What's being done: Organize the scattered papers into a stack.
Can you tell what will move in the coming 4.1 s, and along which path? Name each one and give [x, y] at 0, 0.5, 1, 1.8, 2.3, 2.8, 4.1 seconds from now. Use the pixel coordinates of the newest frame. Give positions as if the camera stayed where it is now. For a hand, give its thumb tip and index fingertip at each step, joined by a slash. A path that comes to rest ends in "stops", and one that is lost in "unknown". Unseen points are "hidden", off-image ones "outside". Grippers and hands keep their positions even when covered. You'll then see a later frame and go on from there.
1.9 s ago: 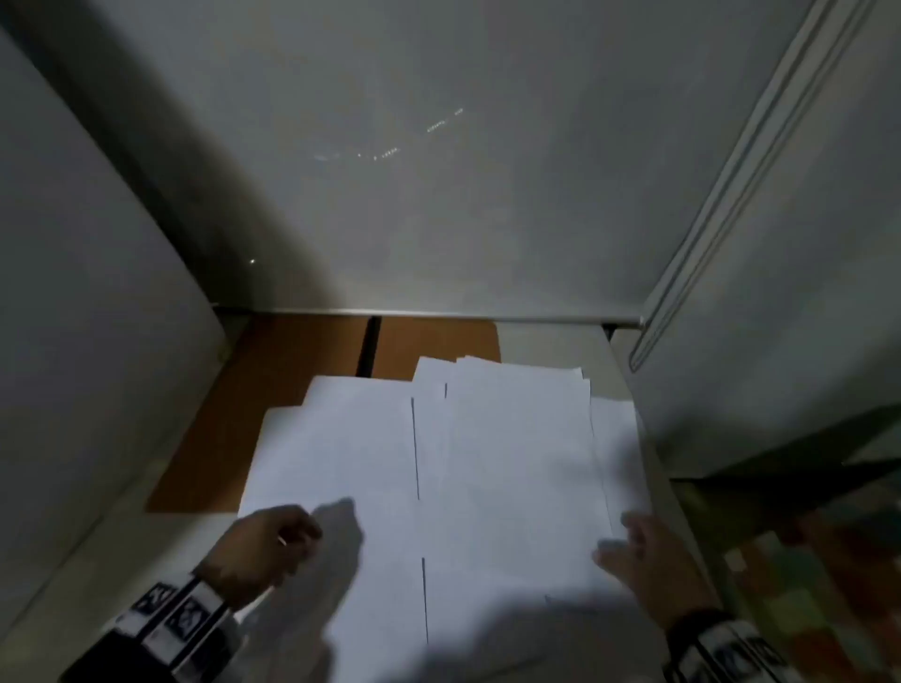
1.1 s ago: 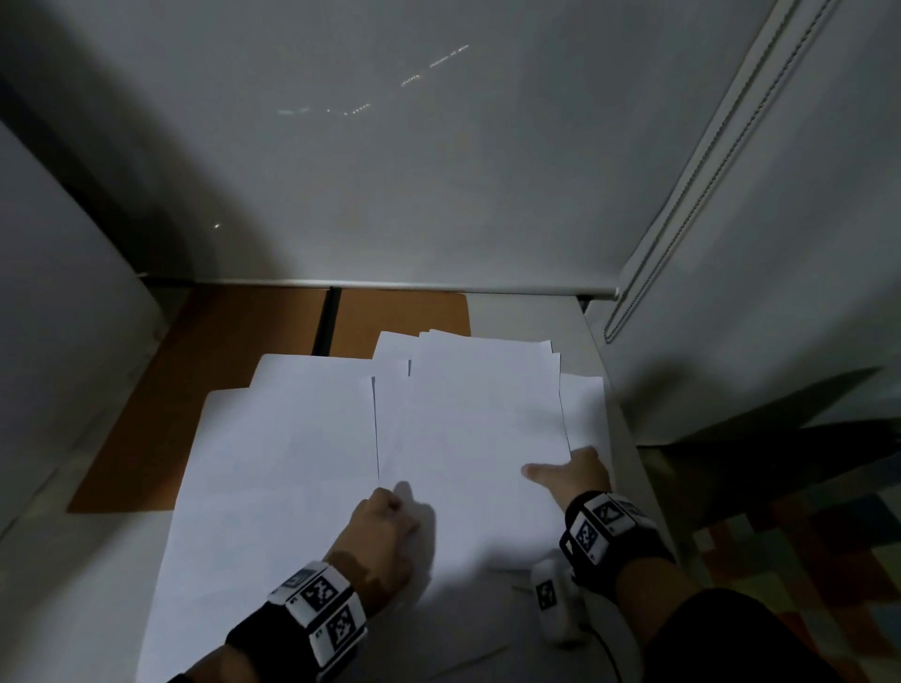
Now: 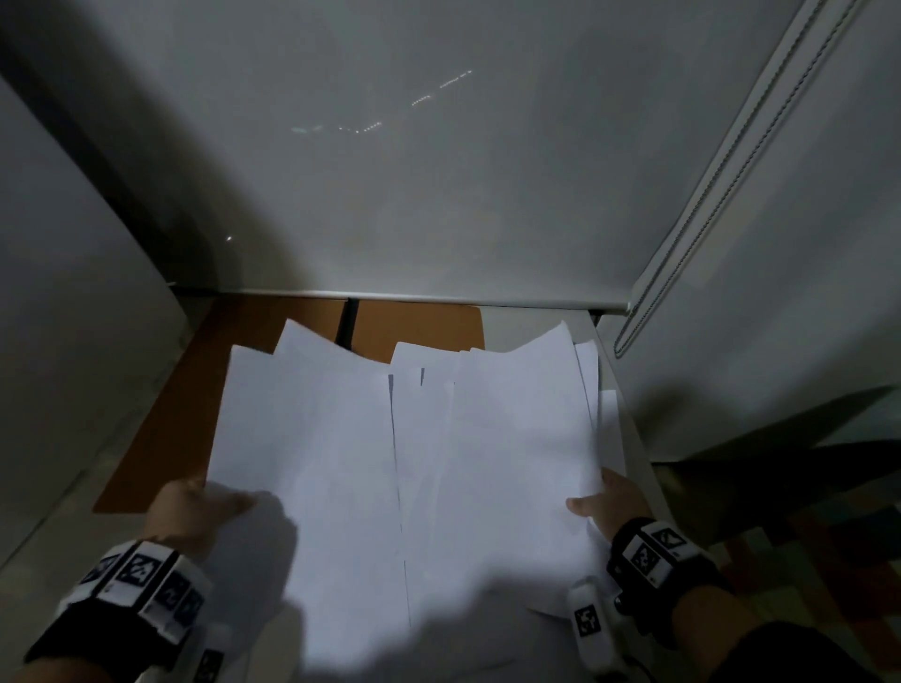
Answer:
white paper sheets: [415, 486] [392, 461] [397, 428] [456, 295] [475, 387] [648, 440] [522, 467]
left hand: [253, 502]/[221, 501] [188, 467]/[189, 479] [240, 421]/[245, 412] [369, 402]/[376, 371] [439, 438]/[409, 417] [491, 562]/[437, 495] [376, 489]/[371, 485]
right hand: [574, 507]/[571, 484] [585, 497]/[593, 489] [543, 446]/[556, 443] [551, 408]/[565, 397] [548, 420]/[549, 400] [690, 473]/[695, 450] [610, 487]/[627, 465]

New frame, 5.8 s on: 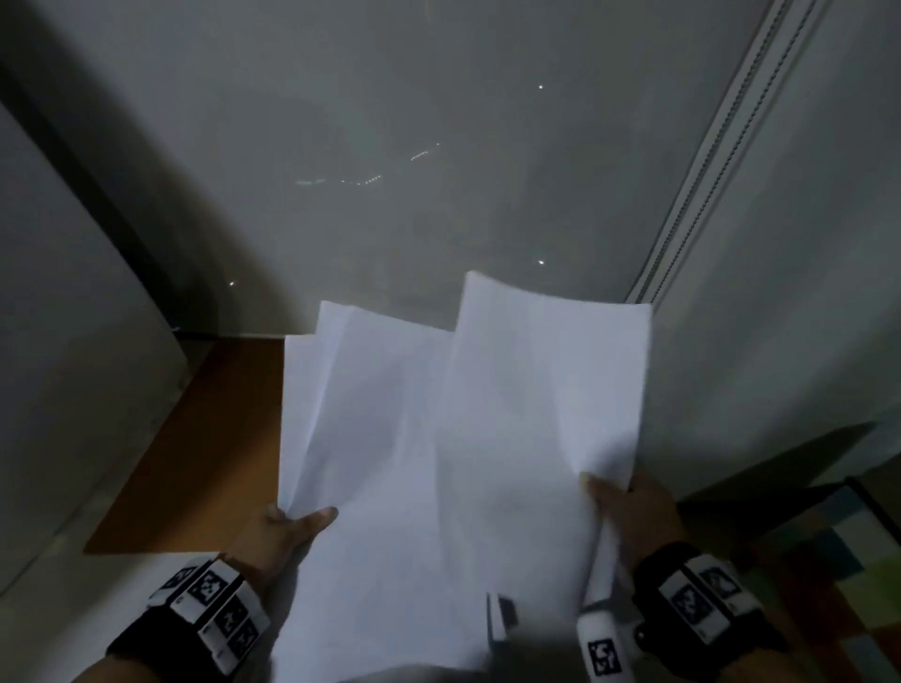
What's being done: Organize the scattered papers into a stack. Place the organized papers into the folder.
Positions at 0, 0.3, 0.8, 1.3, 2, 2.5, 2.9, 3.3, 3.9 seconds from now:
white paper sheets: [472, 479] [450, 480] [452, 440] [422, 483] [404, 534] [404, 515] [418, 535] [420, 510] [420, 402]
left hand: [337, 506]/[324, 511] [364, 468]/[375, 504] [361, 559]/[368, 513] [330, 584]/[344, 489] [332, 623]/[341, 522] [343, 582]/[335, 504] [362, 618]/[350, 530] [334, 569]/[334, 478] [210, 455]/[192, 432]
right hand: [577, 462]/[585, 461] [505, 504]/[516, 467] [523, 526]/[521, 532] [512, 530]/[509, 514] [521, 487]/[504, 443] [469, 555]/[510, 458] [487, 540]/[503, 517] [482, 607]/[486, 549] [475, 491]/[466, 486]

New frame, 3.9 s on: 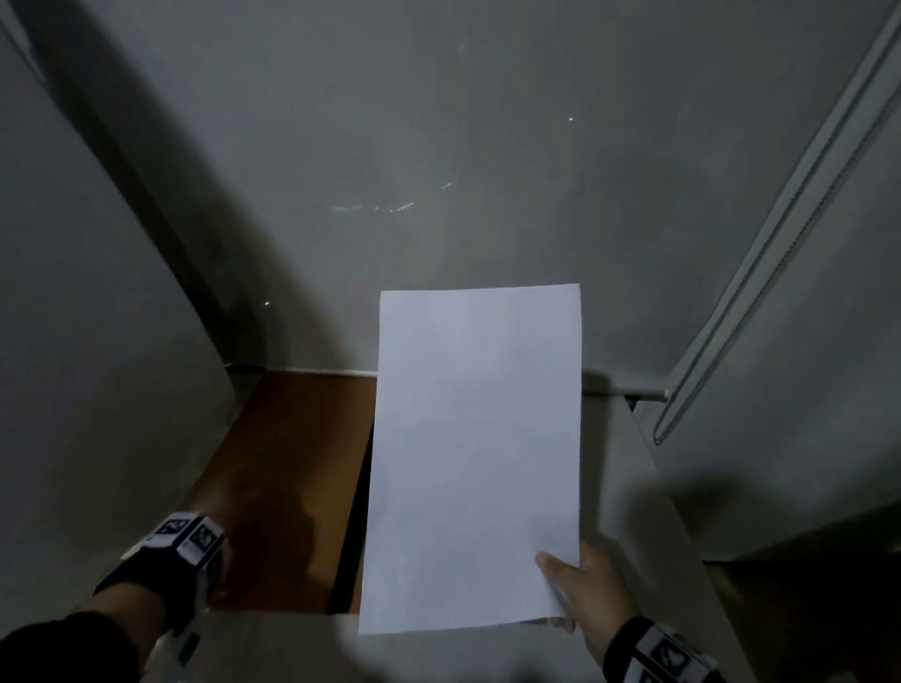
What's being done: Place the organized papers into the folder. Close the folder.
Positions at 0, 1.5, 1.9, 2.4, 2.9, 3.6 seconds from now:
white paper sheets: [476, 453] [494, 587] hidden hidden hidden hidden
orange folder with black spine: [331, 479] [405, 595] [529, 613] [453, 559] [381, 482] [371, 483]
left hand: [256, 497]/[239, 471] [254, 544]/[281, 502] [458, 632]/[474, 594] [354, 608]/[356, 560] [292, 531]/[298, 494] [277, 523]/[292, 491]
right hand: [538, 559]/[527, 553] [559, 672]/[563, 652] [616, 593]/[614, 612] [533, 597]/[532, 550] [446, 519]/[460, 470] [429, 528]/[446, 476]

